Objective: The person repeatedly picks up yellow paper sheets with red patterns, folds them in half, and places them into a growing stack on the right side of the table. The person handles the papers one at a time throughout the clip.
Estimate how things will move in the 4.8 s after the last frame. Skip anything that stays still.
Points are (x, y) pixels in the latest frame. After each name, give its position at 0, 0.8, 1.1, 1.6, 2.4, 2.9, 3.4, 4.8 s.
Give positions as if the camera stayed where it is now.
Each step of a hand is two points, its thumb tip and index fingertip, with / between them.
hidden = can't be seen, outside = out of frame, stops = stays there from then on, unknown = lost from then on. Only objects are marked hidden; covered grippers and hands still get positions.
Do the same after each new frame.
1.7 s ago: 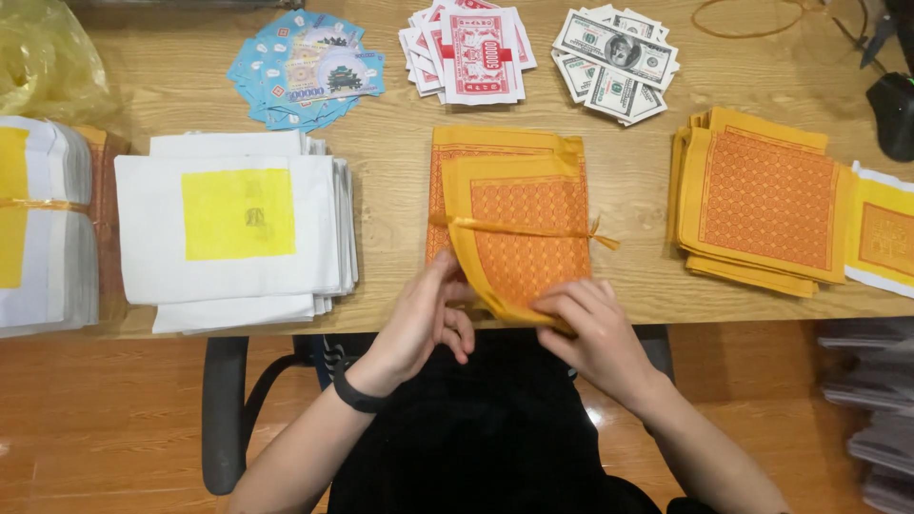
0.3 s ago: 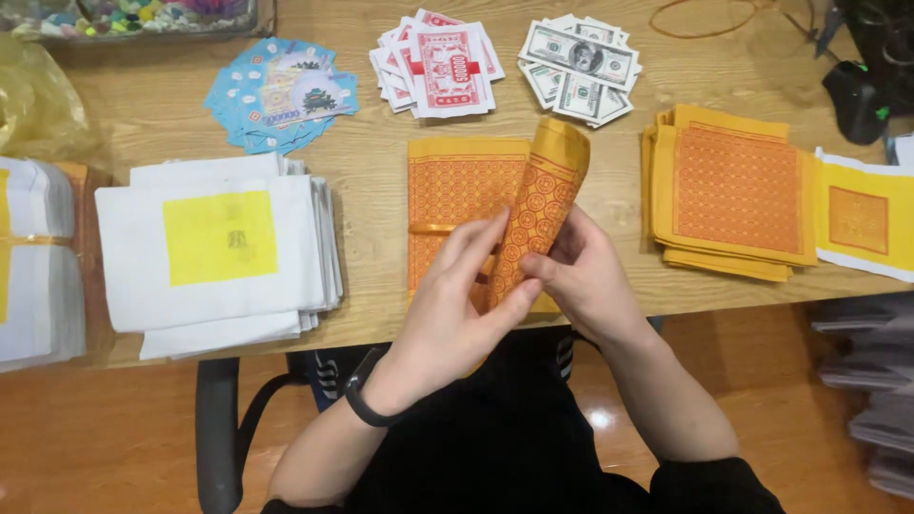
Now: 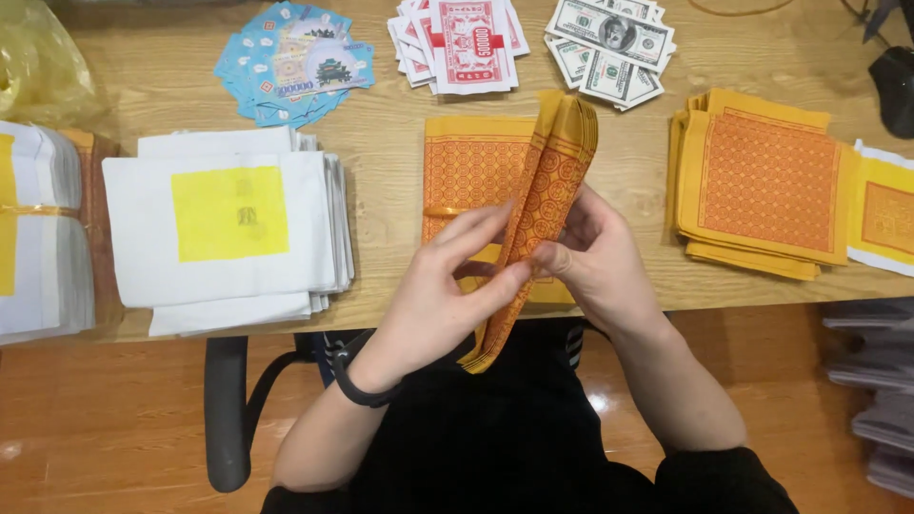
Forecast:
yellow paper sheets with red pattern: (540, 221) (540, 225) (541, 225) (541, 223) (551, 208) (425, 212) (451, 229) (558, 324)
left hand: (531, 277)/(521, 202) (543, 293)/(523, 212) (533, 283)/(524, 213) (534, 285)/(523, 212) (512, 252)/(517, 192) (362, 216)/(337, 149) (379, 227)/(366, 165) (544, 330)/(577, 297)
right hand: (532, 245)/(538, 185) (529, 258)/(543, 199) (533, 261)/(543, 203) (537, 260)/(544, 205) (538, 238)/(540, 204) (851, 180)/(858, 167) (830, 170)/(832, 158) (616, 327)/(594, 303)

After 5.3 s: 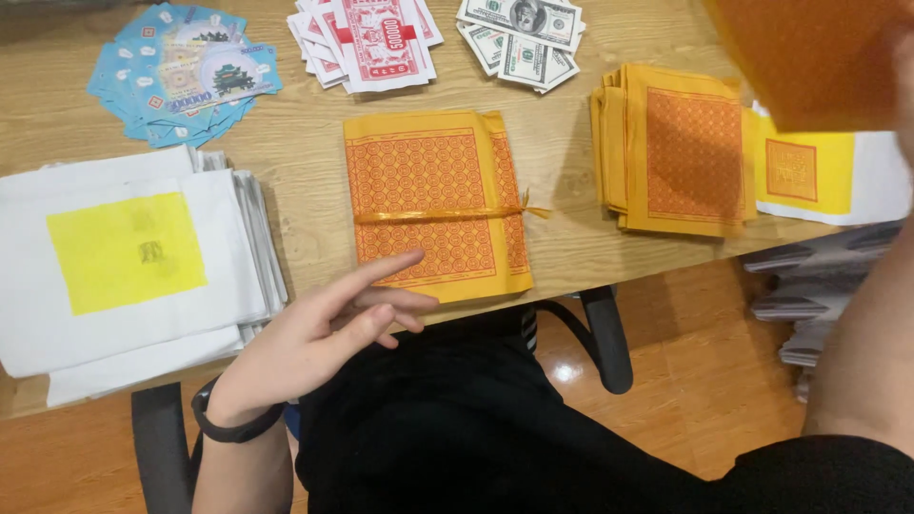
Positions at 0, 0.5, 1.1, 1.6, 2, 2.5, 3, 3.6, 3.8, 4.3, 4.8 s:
yellow paper sheets with red pattern: (814, 57) (684, 152) (681, 159) stops
yellow paper sheets with red pattern: (424, 207) (424, 207) (424, 207) (425, 200) (425, 198) (426, 197) (465, 325) (426, 231) (423, 249) (440, 199) (440, 209)
left hand: (387, 314)/(418, 258) (394, 296)/(422, 251) (477, 303)/(492, 264) (468, 287)/(466, 282) (464, 277)/(466, 276) (462, 279)/(467, 272) (333, 411)/(402, 382) (400, 245)/(396, 214) (421, 232)/(405, 186) (479, 270)/(438, 167) (463, 259)/(422, 165)
right hand: (898, 31)/(886, 12) (694, 200)/(686, 186) (555, 257)/(532, 247) (547, 268)/(522, 257) (536, 279)/(514, 267) (520, 267)/(521, 225) (556, 334)/(535, 310) (476, 176)/(489, 135) (482, 212)/(462, 194) (462, 248)/(457, 176) (463, 229)/(498, 240)

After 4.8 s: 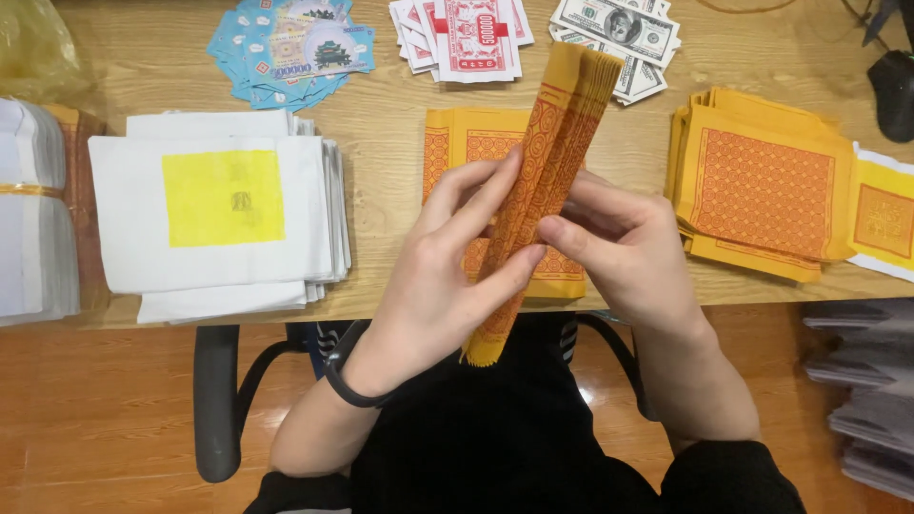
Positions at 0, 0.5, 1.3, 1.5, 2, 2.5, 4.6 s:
yellow paper sheets with red pattern: (543, 193) (541, 200) (540, 211) (540, 211) (540, 212) (553, 199) (903, 120)
left hand: (537, 250)/(517, 154) (522, 256)/(515, 166) (512, 251)/(517, 172) (512, 250)/(515, 172) (508, 249)/(522, 186) (523, 238)/(522, 167) (758, 127)/(841, 106)
right hand: (541, 222)/(572, 239) (541, 230)/(526, 188) (544, 236)/(525, 195) (547, 237)/(526, 197) (552, 239)/(531, 195) (556, 220)/(546, 208) outside

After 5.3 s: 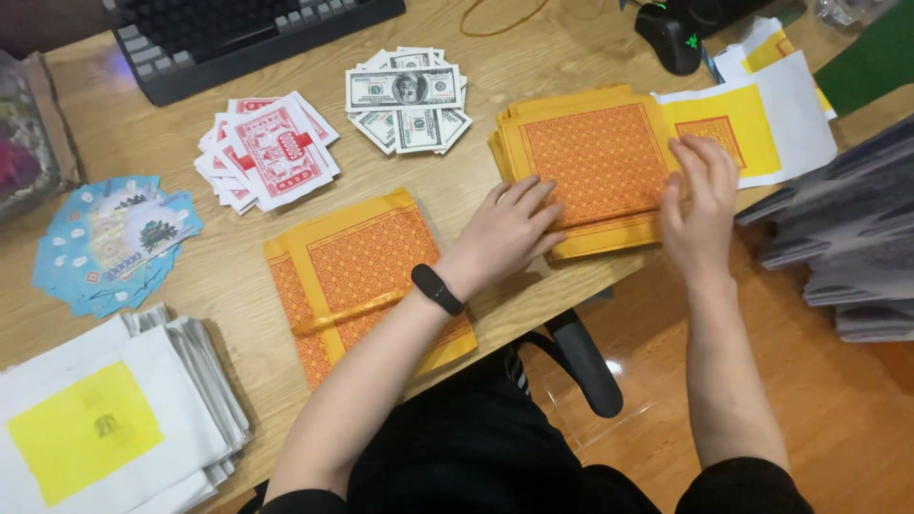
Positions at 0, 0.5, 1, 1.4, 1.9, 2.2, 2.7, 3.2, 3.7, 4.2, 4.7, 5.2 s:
yellow paper sheets with red pattern: (368, 271) (368, 271) (368, 271) (368, 271) (379, 286) (379, 285) (377, 273) (388, 345) (388, 405) (375, 324) (336, 323) (333, 323)
left hand: (562, 239)/(562, 206) (337, 331)/(353, 304) (325, 368)/(313, 337) (364, 374)/(328, 337) (340, 365)/(315, 323) (289, 365)/(296, 313) (277, 367)/(274, 326) (340, 389)/(306, 333) (319, 476)/(286, 372) (333, 400)/(306, 333) (322, 414)/(289, 338) (314, 414)/(291, 342)
right hand: (677, 177)/(672, 140) (450, 265)/(435, 257) (407, 335)/(397, 320) (443, 305)/(435, 282) (442, 327)/(434, 283) (434, 336)/(429, 284) (405, 349)/(392, 324) (417, 472)/(385, 431) (453, 382)/(453, 397) (375, 317)/(363, 290) (300, 352)/(308, 310) (291, 366)/(302, 318)

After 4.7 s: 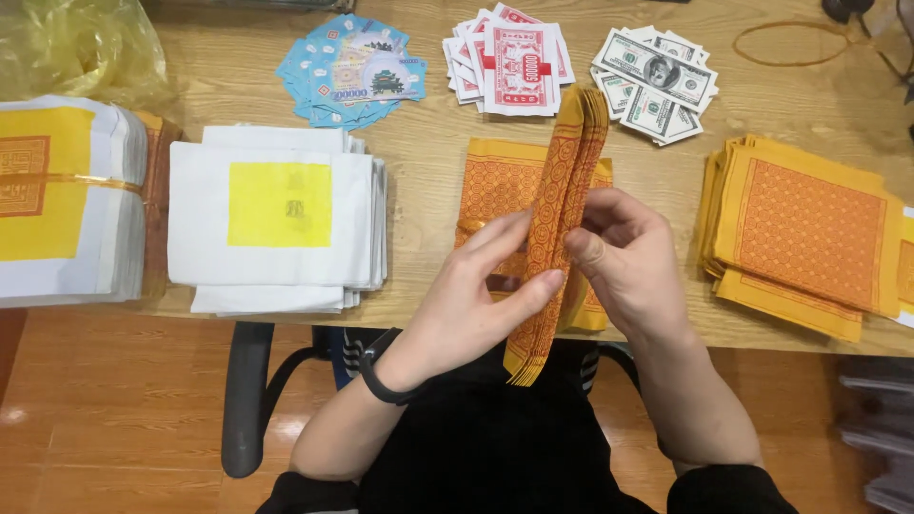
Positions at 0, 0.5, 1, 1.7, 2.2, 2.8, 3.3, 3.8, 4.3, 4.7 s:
yellow paper sheets with red pattern: (557, 228) (558, 228) (556, 227) (556, 219) (496, 215) (465, 225) (686, 293) outside (825, 232) (824, 221)
yellow paper sheets with red pattern: hidden hidden hidden hidden (768, 220) (808, 238) (853, 218) (853, 218) hidden hidden
left hand: (566, 286)/(546, 213) (561, 282)/(550, 217) (558, 283)/(549, 219) (559, 277)/(544, 209) (448, 219)/(448, 153) (414, 226)/(426, 173) (720, 249)/(784, 248) unknown
right hand: (557, 228)/(568, 200) (548, 235)/(563, 203) (547, 235)/(554, 201) (547, 230)/(569, 209) (887, 210)/(896, 201) (875, 230)/(883, 219) (887, 307)/(849, 226) outside (906, 328)/(889, 284) outside/(905, 275)

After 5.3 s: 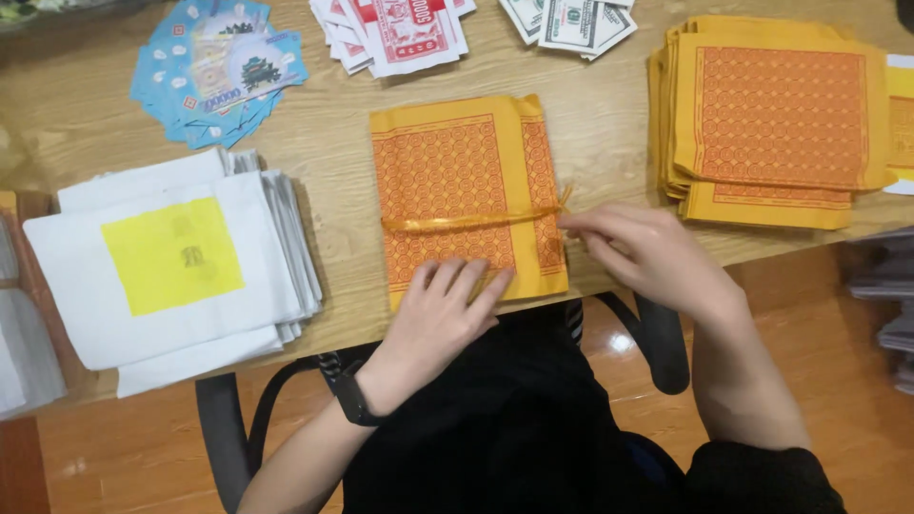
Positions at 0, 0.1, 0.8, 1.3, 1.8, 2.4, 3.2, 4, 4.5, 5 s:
yellow paper sheets with red pattern: (454, 203) (451, 204) (446, 201) (490, 230) (458, 254) (472, 239) (452, 262) (445, 264) (450, 264) (457, 263)
left hand: (489, 316)/(507, 281) (486, 307)/(495, 280) (470, 283)/(477, 275) (371, 358)/(402, 242) (473, 238)/(454, 184) (485, 274)/(448, 190) (452, 259)/(423, 181) (450, 257)/(421, 182) (448, 252)/(428, 188) (458, 261)/(434, 192)
right hand: (589, 234)/(562, 223) (575, 238)/(551, 226) (544, 268)/(530, 222) (556, 217)/(560, 179) (506, 231)/(494, 186) (484, 245)/(498, 261) (435, 233)/(462, 250) (427, 242)/(461, 256) (438, 243)/(474, 254) (455, 242)/(463, 220)

